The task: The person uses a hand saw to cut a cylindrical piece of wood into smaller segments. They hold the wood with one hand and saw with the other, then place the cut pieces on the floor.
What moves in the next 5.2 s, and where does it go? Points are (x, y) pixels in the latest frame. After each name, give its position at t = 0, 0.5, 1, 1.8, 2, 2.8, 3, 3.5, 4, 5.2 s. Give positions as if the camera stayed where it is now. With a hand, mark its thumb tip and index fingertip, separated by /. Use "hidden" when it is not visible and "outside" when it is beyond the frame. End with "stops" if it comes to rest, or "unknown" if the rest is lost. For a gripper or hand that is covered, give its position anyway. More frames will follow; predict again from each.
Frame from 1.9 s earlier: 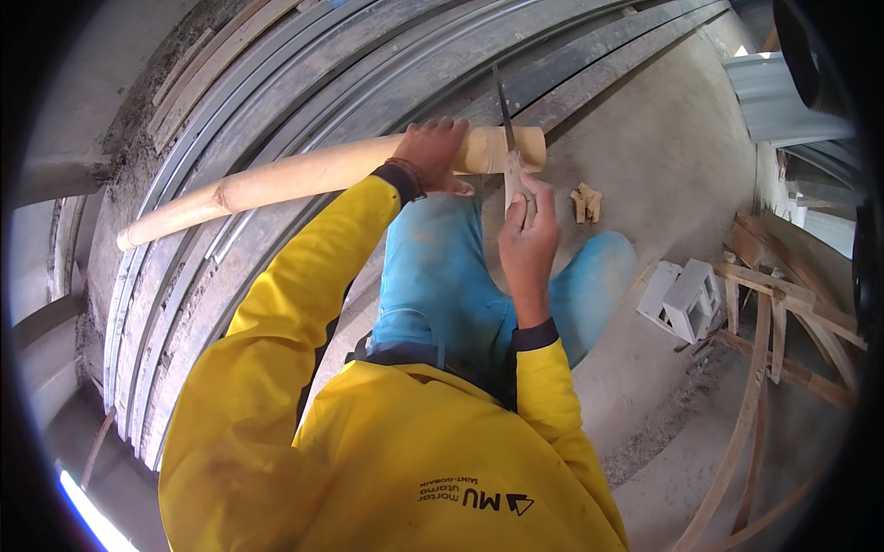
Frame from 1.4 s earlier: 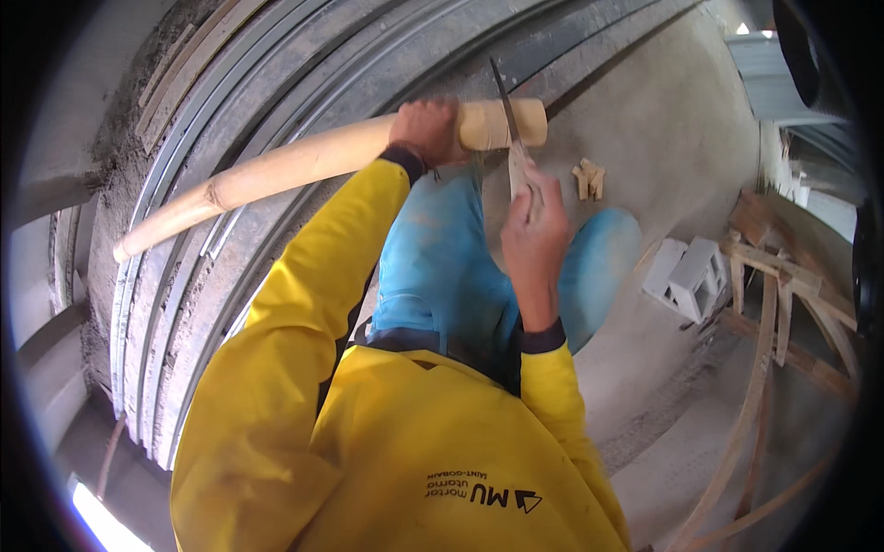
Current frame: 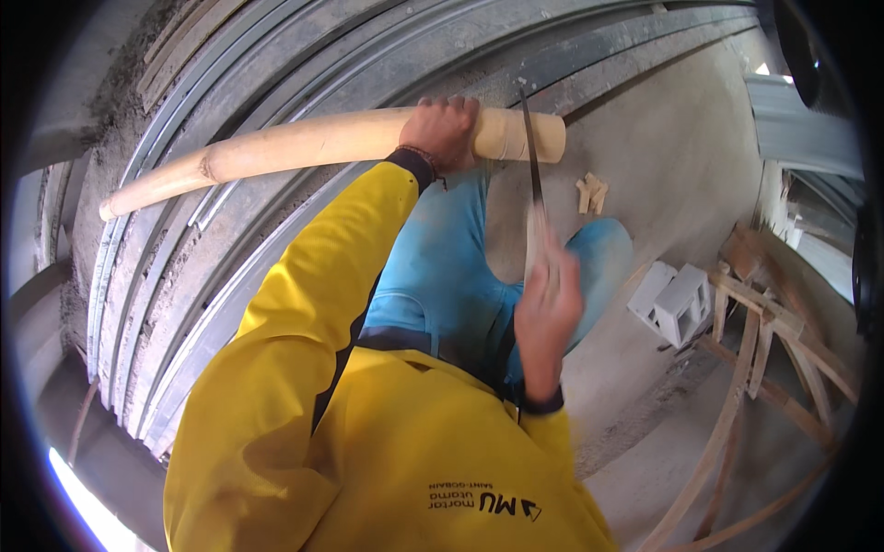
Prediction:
long bamboo pole: (311, 142) (310, 141) (313, 138) (311, 134) (308, 138) (315, 129) (318, 129) (317, 134) (317, 124) (309, 135)
hand saw with wooden handle: (537, 200) (545, 221) (541, 133) (536, 137) (531, 175) (536, 175) (539, 139) (525, 152) (518, 181) (484, 116)
left hand: (478, 148)/(468, 110) (477, 142)/(471, 110) (481, 148)/(476, 109) (483, 156)/(478, 113) (477, 151)/(470, 108) (476, 150)/(469, 107) (483, 155)/(477, 109) (478, 155)/(473, 109) (474, 155)/(478, 105) (458, 163)/(459, 113)
right hand: (544, 248)/(547, 228) (543, 266)/(547, 240) (548, 185)/(549, 167) (542, 195)/(545, 171) (533, 240)/(535, 217) (535, 235)/(536, 212) (544, 192)/(543, 166) (540, 208)/(543, 187) (530, 250)/(535, 230) (513, 189)/(518, 173)

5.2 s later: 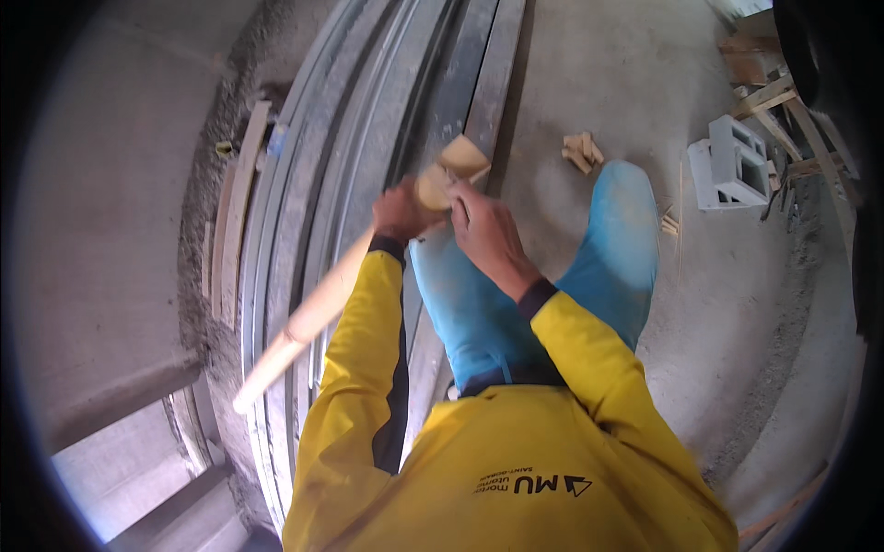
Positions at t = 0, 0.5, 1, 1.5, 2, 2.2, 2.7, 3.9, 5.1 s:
long bamboo pole: (336, 290) (324, 275) (349, 262) (352, 250) (344, 259) (334, 261) (322, 263) (382, 199) (421, 177)
hand saw with wooden handle: (450, 177) (467, 207) (472, 198) (693, 254) (660, 296) stops
short bamboo ring: hidden hidden hidden hidden hidden hidden (423, 160) (688, 221) (608, 214)
left hand: (443, 232)/(416, 199) (443, 231)/(423, 195) (434, 219)/(428, 195) (428, 224)/(417, 184) (450, 229)/(432, 189) (449, 231)/(435, 189) (439, 214)/(419, 180) (467, 156)/(458, 122) (589, 231)/(602, 195)
right hand: (465, 224)/(459, 211) (479, 242)/(471, 222) (407, 280)/(407, 256) (682, 277)/(685, 266) (656, 230)/(661, 223) (509, 198)/(520, 193) (395, 189)/(407, 174) (692, 217)/(684, 229) (615, 258)/(629, 244)

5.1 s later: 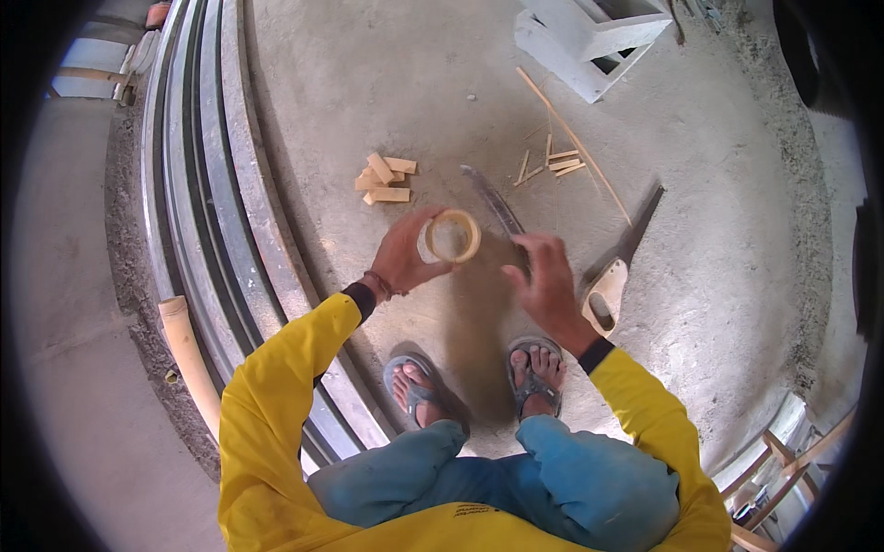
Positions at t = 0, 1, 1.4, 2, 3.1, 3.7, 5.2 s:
short bamboo ring: (452, 236) (445, 217) (448, 207) (448, 207) (468, 232) (440, 197) (461, 196)
long dark machete: (506, 218) (522, 255) (517, 282) (516, 269) (514, 293) (502, 282) (509, 287)
left hand: (454, 265)/(440, 207) (451, 238)/(428, 197) (437, 242)/(413, 201) (402, 238)/(393, 200) (466, 269)/(468, 214) (414, 200)/(395, 180) (429, 201)/(421, 192)
right hand: (510, 272)/(515, 244) (571, 317)/(577, 308) (576, 338)/(581, 335) (590, 321)/(594, 316) (571, 336)/(583, 330) (563, 334)/(571, 323) (575, 342)/(580, 337)

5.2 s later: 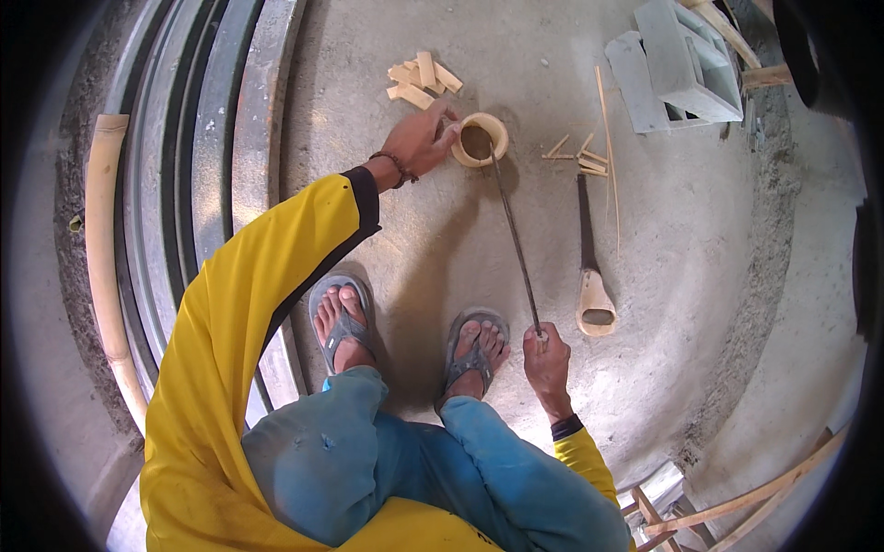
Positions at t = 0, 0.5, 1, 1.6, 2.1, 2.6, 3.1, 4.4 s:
short bamboo ring: (479, 141) (481, 142) (500, 112) (484, 139) (477, 137) (496, 165) (502, 169) (484, 141)
long dark machete: (517, 246) (520, 240) (537, 226) (522, 232) (519, 235) (528, 238) (529, 254) (517, 247)
left hand: (456, 126)/(450, 115) (457, 127)/(456, 116) (425, 90)/(430, 93) (424, 96)/(424, 99) (441, 103)/(434, 101) (468, 139)/(456, 126) (493, 169)/(487, 145) (459, 157)/(464, 142)
right hand: (528, 332)/(533, 329) (537, 325)/(541, 322) (538, 330)/(542, 329) (536, 321)/(541, 322) (534, 321)/(540, 323) (534, 327)/(539, 329) (526, 347)/(527, 351) (531, 341)/(535, 344)

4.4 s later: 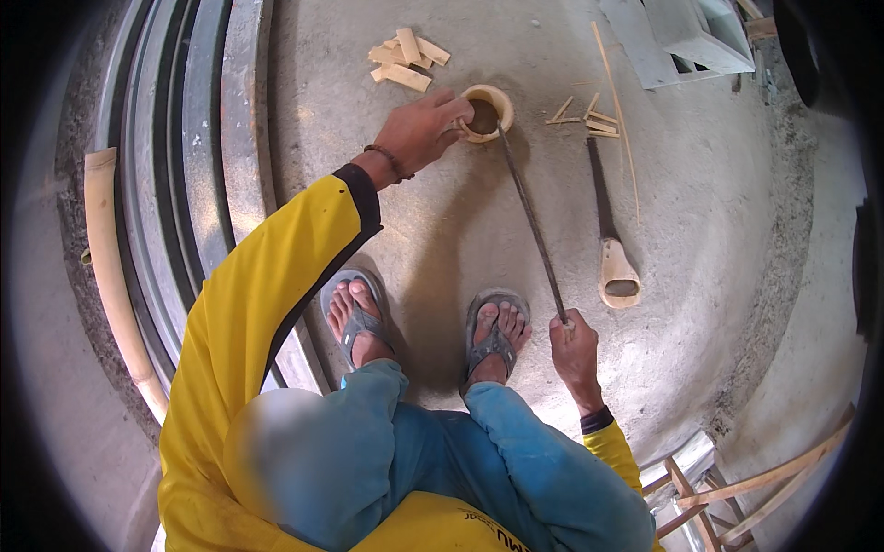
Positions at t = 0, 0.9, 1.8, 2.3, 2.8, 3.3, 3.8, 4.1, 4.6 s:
short bamboo ring: (483, 113) (505, 128) stops
long dark machete: (532, 221) (534, 242) (530, 224) (520, 228) (497, 231) (488, 227) (487, 223) (499, 242) (488, 202)
small flat bamboo chip: hidden hidden (499, 117) (419, 131) (436, 143) (433, 149) (431, 150) (433, 148) (439, 144)
left hand: (460, 133)/(463, 117) (526, 232)/(542, 198) (477, 107)/(474, 106) (406, 129)/(402, 121) (428, 143)/(422, 134) (432, 154)/(431, 143) (435, 157)/(430, 141) (505, 213)/(515, 158) (580, 328)/(646, 239)
right hand: (554, 319)/(558, 322) (551, 321)/(558, 322) (550, 317)/(560, 316) (541, 332)/(548, 328) (522, 324)/(533, 320) (519, 321)/(528, 319) (521, 320)/(530, 317) (522, 322)/(531, 317) (525, 315)/(529, 307)

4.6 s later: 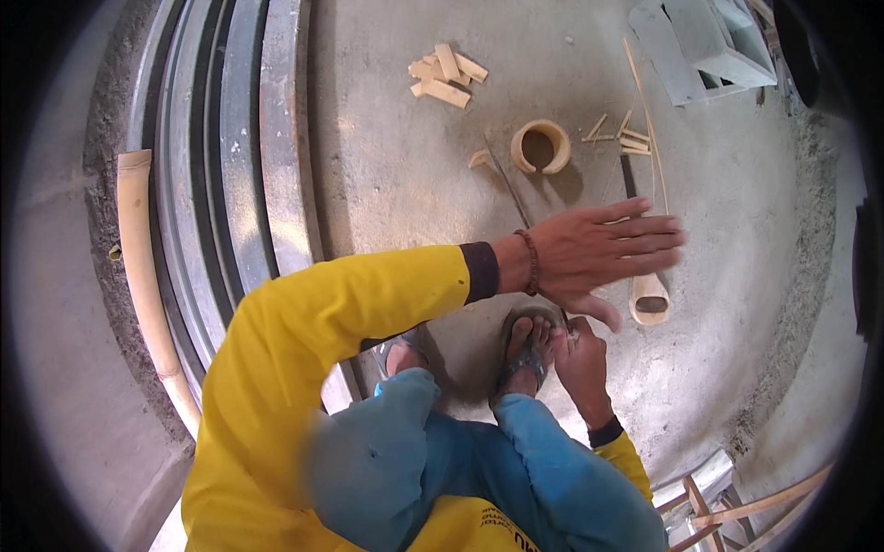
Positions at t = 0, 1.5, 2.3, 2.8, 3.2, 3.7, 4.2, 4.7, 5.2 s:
short bamboo ring: (540, 148) (540, 148) (540, 148) (540, 148) (540, 148) (540, 148) (540, 148) (539, 136) (535, 128)
long dark machete: (524, 217) (536, 238) (535, 238) (538, 240) (537, 243) (549, 247) (548, 253) (586, 264) (580, 238)
small flat bamboo chip: (479, 160) (480, 147) (490, 160) (489, 154) (499, 221) (499, 222) (449, 79) stops
left hand: (612, 343)/(677, 256) (480, 157)/(472, 143) (472, 183)/(459, 144) (479, 174)/(461, 136) (482, 178)/(471, 143) (496, 231)/(501, 202) (456, 102)/(445, 62) (515, 154)/(525, 140) (520, 156)/(528, 138)
right hand: (557, 329)/(561, 321) (559, 326)/(566, 325) (561, 325)/(569, 320) (561, 322)/(569, 320) (559, 323)/(567, 323) (571, 333)/(581, 330) (568, 340)/(578, 338) (580, 355)/(583, 357) (581, 334)/(587, 334)

